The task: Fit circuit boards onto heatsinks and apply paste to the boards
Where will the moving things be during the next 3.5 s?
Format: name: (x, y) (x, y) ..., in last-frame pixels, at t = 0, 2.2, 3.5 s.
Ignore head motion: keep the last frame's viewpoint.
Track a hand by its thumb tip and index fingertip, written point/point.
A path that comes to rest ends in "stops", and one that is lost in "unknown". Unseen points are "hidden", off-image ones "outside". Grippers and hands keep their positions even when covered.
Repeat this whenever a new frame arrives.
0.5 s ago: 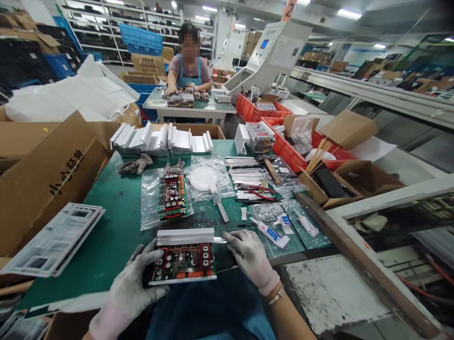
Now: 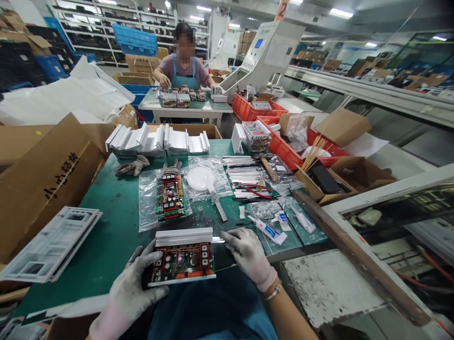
aluminium heatsink with fitted circuit board: (184, 257) (165, 266) (177, 275)
grey cover panel with cutouts: (54, 243) (172, 317) (177, 266)
left hand: (157, 281)/(157, 255) (123, 330)/(153, 279) (170, 300)/(161, 260)
right hand: (229, 243)/(219, 236) (212, 281)/(210, 261) (201, 278)/(188, 275)

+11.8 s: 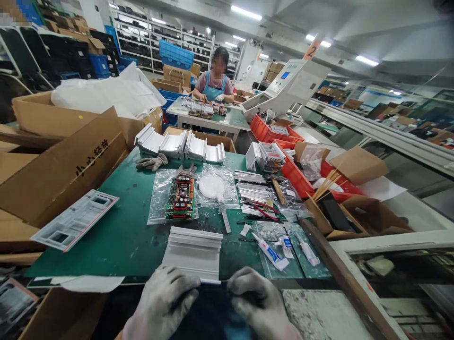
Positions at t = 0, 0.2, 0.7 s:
thin metal strip: (224, 281) (228, 281) (238, 281)
left hand: (199, 293)/(202, 291) (202, 295)/(204, 293) (191, 277)/(195, 275)
right hand: (228, 300)/(228, 299) (248, 289)/(239, 285) (267, 283)/(260, 283)

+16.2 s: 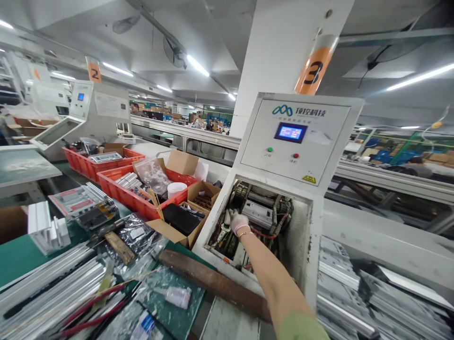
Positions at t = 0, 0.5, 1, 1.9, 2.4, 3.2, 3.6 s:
right hand: (229, 220)/(232, 215) (223, 234)/(224, 231) outside outside outside unknown

